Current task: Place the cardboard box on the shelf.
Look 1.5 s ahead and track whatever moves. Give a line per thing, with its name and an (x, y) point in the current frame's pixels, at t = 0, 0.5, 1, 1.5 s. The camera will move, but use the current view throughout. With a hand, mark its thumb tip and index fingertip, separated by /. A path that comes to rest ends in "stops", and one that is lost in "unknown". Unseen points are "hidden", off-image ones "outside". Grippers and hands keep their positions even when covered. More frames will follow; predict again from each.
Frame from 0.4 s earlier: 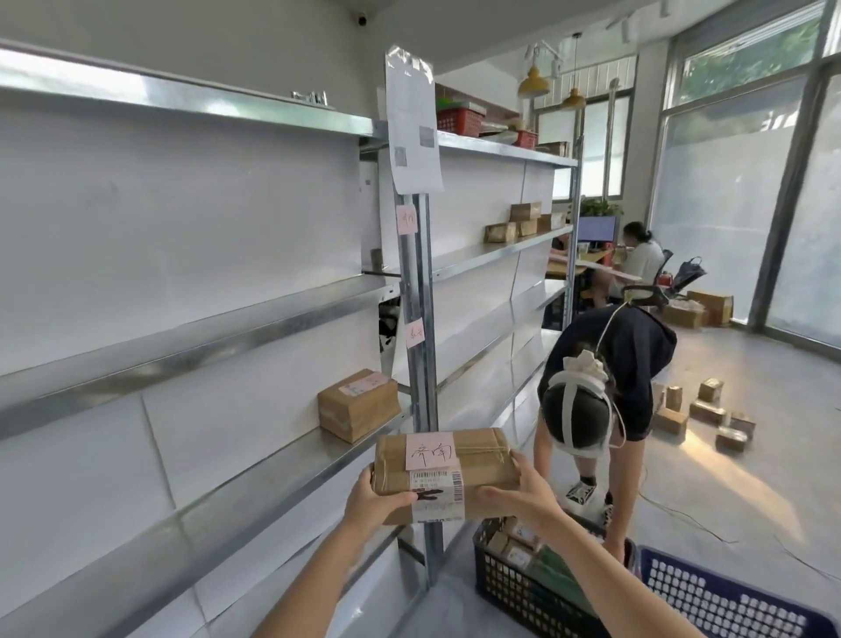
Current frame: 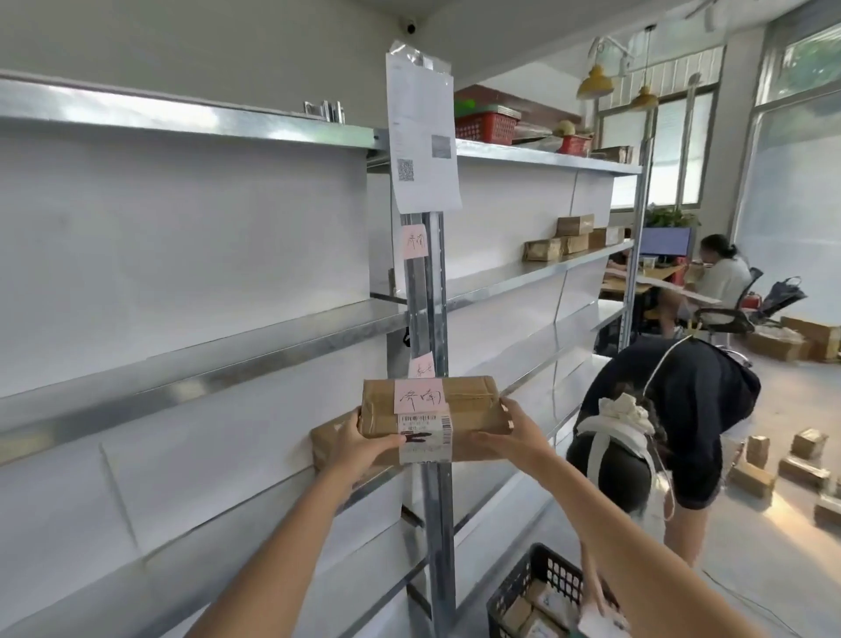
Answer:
flat cardboard box with pink note and shipping label: (432, 418) (371, 311) (340, 303) (340, 307)
left hand: (408, 441)/(384, 415) (354, 321)/(327, 309) (327, 316)/(293, 304) (326, 324)/(286, 306)
right hand: (472, 437)/(494, 399) (404, 317)/(409, 297) (371, 306)/(372, 289) (372, 313)/(374, 292)

